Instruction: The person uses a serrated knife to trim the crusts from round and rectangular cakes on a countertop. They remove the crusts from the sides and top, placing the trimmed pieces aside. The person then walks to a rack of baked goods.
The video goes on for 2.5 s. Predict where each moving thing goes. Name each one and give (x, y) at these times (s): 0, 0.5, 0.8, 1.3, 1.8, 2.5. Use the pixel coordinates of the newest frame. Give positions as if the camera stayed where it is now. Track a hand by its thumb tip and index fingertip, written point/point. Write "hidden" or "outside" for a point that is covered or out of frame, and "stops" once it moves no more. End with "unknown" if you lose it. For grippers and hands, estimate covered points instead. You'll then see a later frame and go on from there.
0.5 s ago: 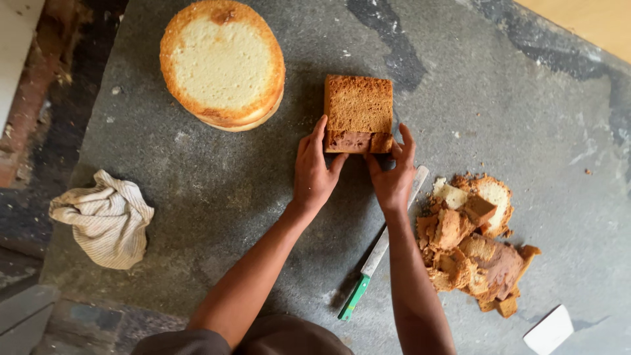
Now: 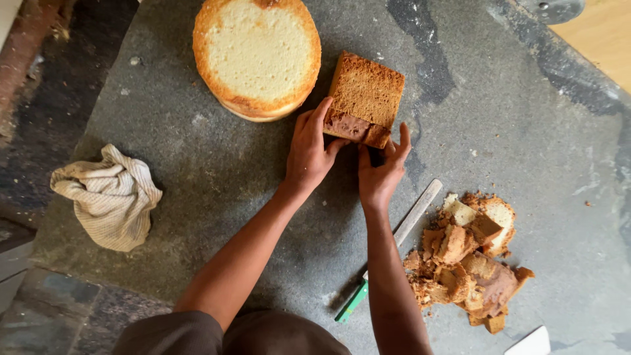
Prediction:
rectangular brown cake: (364, 101) (358, 115) stops
green-handled serrated knife: (396, 240) (396, 240) (396, 240) (394, 255) (308, 267) (379, 305)
left hand: (343, 141)/(326, 96) (307, 184)/(283, 150) (208, 295)/(189, 271) (200, 290)/(187, 269) (206, 298)/(192, 278) (222, 295)/(209, 275)
right hand: (364, 146)/(404, 124) (357, 200)/(410, 174) (350, 306)/(373, 298) (364, 299)/(376, 289) (288, 311)/(305, 309) (371, 354)/(374, 354)

